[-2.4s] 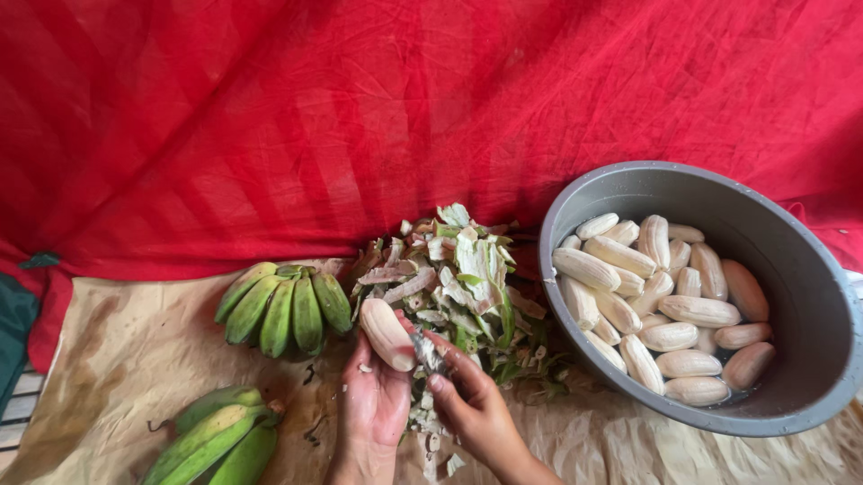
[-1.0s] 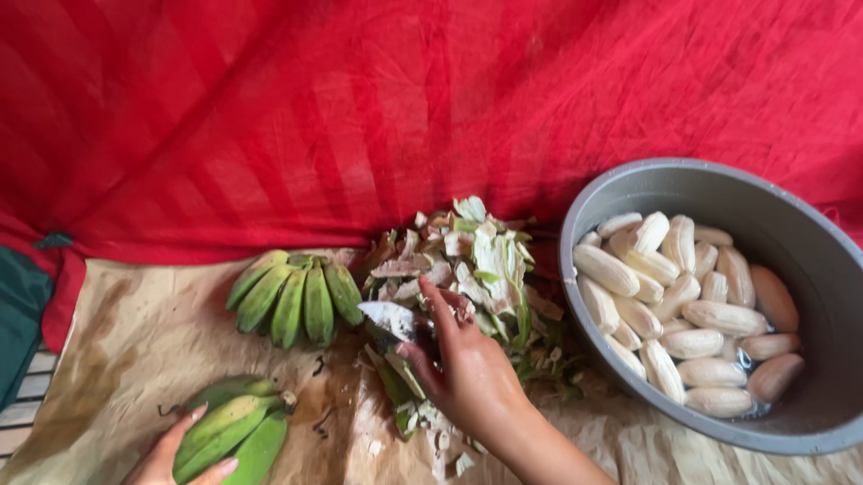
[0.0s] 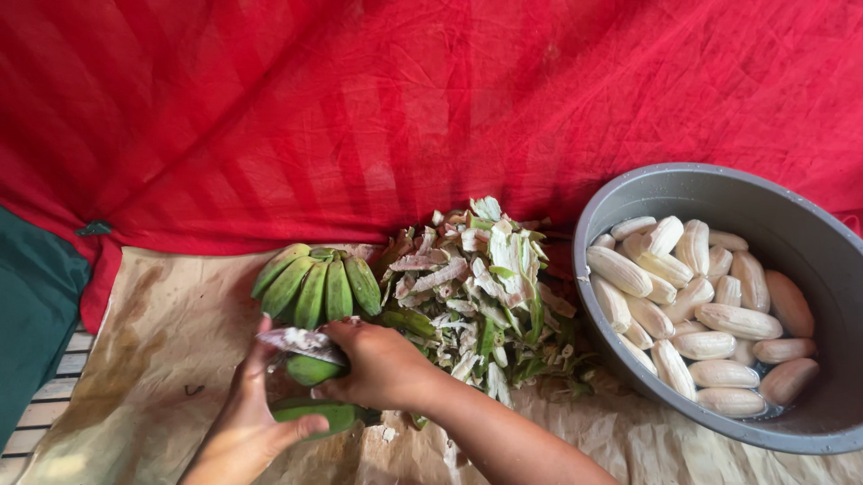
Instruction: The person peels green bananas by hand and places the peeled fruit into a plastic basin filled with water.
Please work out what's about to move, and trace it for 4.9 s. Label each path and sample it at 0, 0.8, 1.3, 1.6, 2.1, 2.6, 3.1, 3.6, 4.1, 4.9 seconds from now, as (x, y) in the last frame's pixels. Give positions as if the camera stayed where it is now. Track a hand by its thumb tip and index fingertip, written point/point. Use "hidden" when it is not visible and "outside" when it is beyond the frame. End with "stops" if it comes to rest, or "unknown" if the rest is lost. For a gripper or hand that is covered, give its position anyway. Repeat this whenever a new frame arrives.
yellow-handled knife: (310, 345) (439, 211) (477, 237) (436, 259) (450, 259) (460, 244) (434, 285) (460, 255) (483, 202) (439, 235)
single green banana: (314, 366) (422, 249) (379, 251) (401, 256) (402, 270) (401, 274) (414, 278) (418, 258) (391, 278) (397, 274)
small green banana cluster: (313, 418) (296, 373) (250, 418) stops
left hand: (318, 426)/(263, 329) (333, 383)/(294, 317) (381, 247)/(379, 232) (388, 250)/(411, 248) (406, 272)/(409, 257) (407, 279)/(430, 259) (382, 243)/(417, 247) (412, 231)/(408, 223) (406, 251)/(379, 221) (412, 277)/(400, 233)
right hand: (320, 400)/(324, 343) (405, 269)/(444, 205) (482, 258)/(472, 244) (443, 287)/(446, 256) (451, 277)/(450, 275) (464, 264)/(466, 275) (455, 304)/(447, 267) (478, 264)/(475, 281) (494, 200)/(492, 220) (452, 250)/(461, 208)

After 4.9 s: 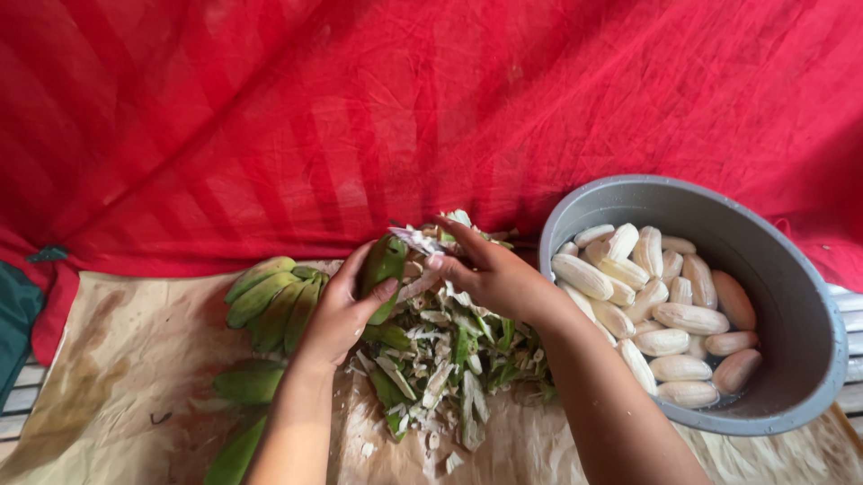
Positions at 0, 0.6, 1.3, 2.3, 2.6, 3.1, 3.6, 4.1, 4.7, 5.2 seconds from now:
yellow-handled knife: (421, 242) (415, 304) (431, 285) (410, 314) (415, 310) (427, 296) (418, 290) (428, 300) (453, 283) (447, 284)
single green banana: (383, 276) (392, 314) (402, 307) (394, 278) (391, 284) (389, 266) (390, 269) (405, 269) (413, 263) (413, 273)
left hand: (396, 282)/(383, 242) (400, 324)/(418, 277) (417, 329)/(417, 274) (364, 259)/(392, 256) (376, 263)/(390, 258) (366, 249)/(378, 246) (378, 262)/(371, 250) (389, 249)/(396, 239) (411, 251)/(403, 236) (419, 271)/(399, 250)
right hand: (433, 254)/(440, 218) (432, 323)/(421, 286) (433, 297)/(432, 294) (420, 332)/(416, 273) (421, 331)/(415, 288) (436, 315)/(427, 270) (422, 309)/(418, 275) (436, 320)/(429, 279) (455, 292)/(441, 284) (449, 290)/(439, 266)

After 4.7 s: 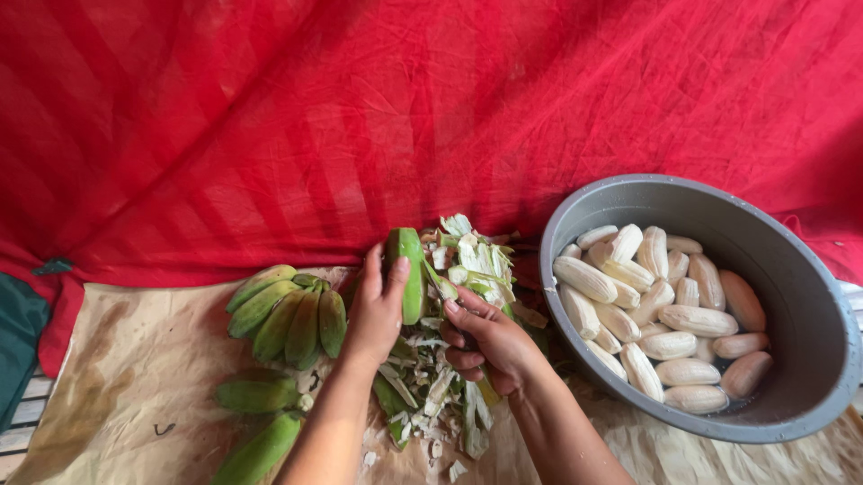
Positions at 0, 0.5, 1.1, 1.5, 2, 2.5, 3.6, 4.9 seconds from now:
yellow-handled knife: (448, 294) (441, 295) (435, 280) (461, 326) (422, 286) (413, 326) (432, 286) (422, 267)
single green banana: (406, 273) (405, 284) (402, 282) (409, 288) (376, 285) (387, 283) (401, 275) (401, 288)
left hand: (402, 262)/(396, 245) (410, 284)/(392, 260) (399, 276)/(390, 248) (414, 301)/(385, 265) (339, 271)/(364, 246) (354, 271)/(372, 252) (385, 267)/(377, 244) (397, 286)/(385, 253)
right hand: (449, 303)/(436, 294) (443, 301)/(433, 276) (438, 297)/(427, 267) (446, 271)/(438, 278) (433, 302)/(437, 250) (417, 350)/(414, 288) (438, 296)/(424, 270) (437, 275)/(417, 251)

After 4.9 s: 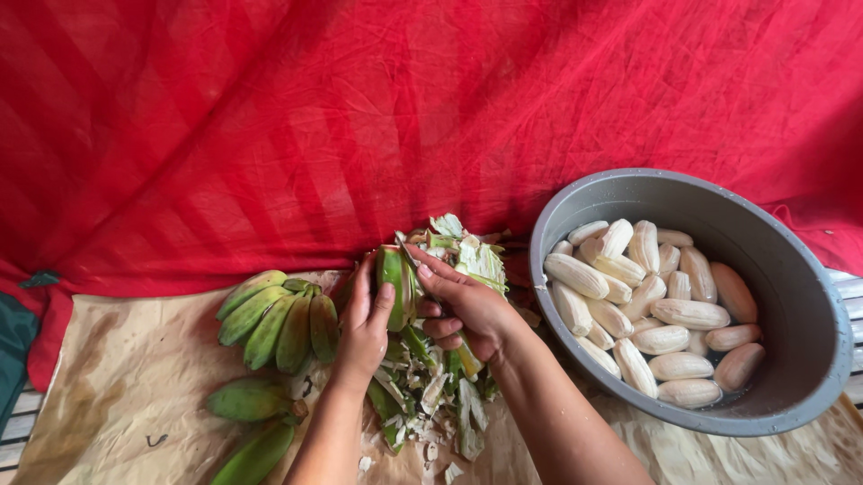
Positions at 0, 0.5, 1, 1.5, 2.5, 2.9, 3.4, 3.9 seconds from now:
yellow-handled knife: (413, 264) (416, 265) (458, 271) (427, 293) (402, 300) (424, 300) (407, 302) (419, 310)
single green banana: (392, 286) (397, 278) (386, 269) (394, 281) (381, 270) (379, 277) (381, 273) (388, 279)
left hand: (388, 283)/(375, 251) (404, 282)/(380, 249) (365, 259)/(371, 234) (380, 285)/(382, 255) (359, 264)/(357, 242) (356, 276)/(353, 251) (353, 266)/(367, 242) (357, 267)/(373, 244)
right hand: (428, 272)/(407, 248) (424, 274)/(410, 250) (459, 256)/(449, 233) (426, 297)/(420, 276) (412, 321)/(416, 287) (426, 303)/(417, 292) (415, 325)/(416, 289) (431, 321)/(419, 309)

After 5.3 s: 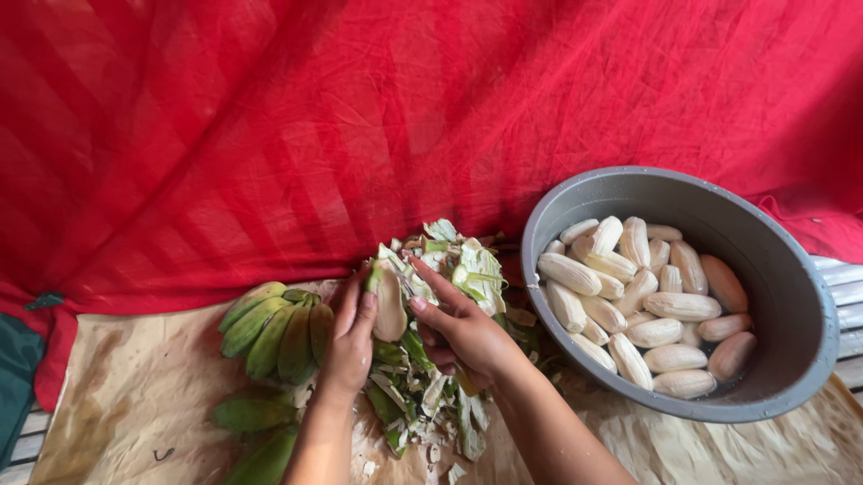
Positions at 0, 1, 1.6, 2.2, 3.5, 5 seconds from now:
yellow-handled knife: (414, 290) (423, 302) (411, 335) (420, 330) (460, 296) (411, 297)
single green banana: (387, 299) (392, 314) (376, 294) (378, 298) (356, 298) (363, 284)
left hand: (367, 291)/(371, 266) (370, 303)/(386, 277) (352, 289)/(361, 262) (368, 290)/(365, 262) (330, 294)/(345, 270) (348, 286)/(353, 257)
right hand: (416, 306)/(411, 265) (435, 296)/(407, 277) (420, 356)/(416, 307) (423, 341)/(409, 308) (466, 289)/(453, 298) (422, 314)/(410, 281)

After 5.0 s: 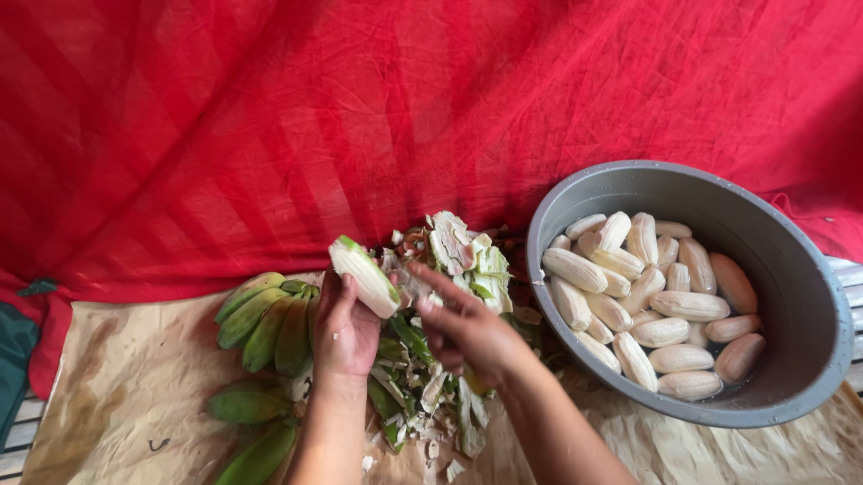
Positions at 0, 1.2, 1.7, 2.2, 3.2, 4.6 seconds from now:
yellow-handled knife: (413, 290) (416, 317) (436, 321) (478, 269) (419, 297) (414, 307)
single green banana: (364, 276) (381, 286) (388, 290) (352, 280) (392, 300) (377, 291)
left hand: (349, 278)/(354, 248) (382, 288)/(371, 259) (389, 297)/(379, 256) (338, 277)/(341, 253) (400, 311)/(388, 275) (375, 301)/(362, 259)
right hand: (425, 307)/(412, 273) (422, 332)/(410, 296) (446, 321)/(425, 302) (476, 280)/(461, 256) (430, 298)/(411, 276) (425, 315)/(406, 293)

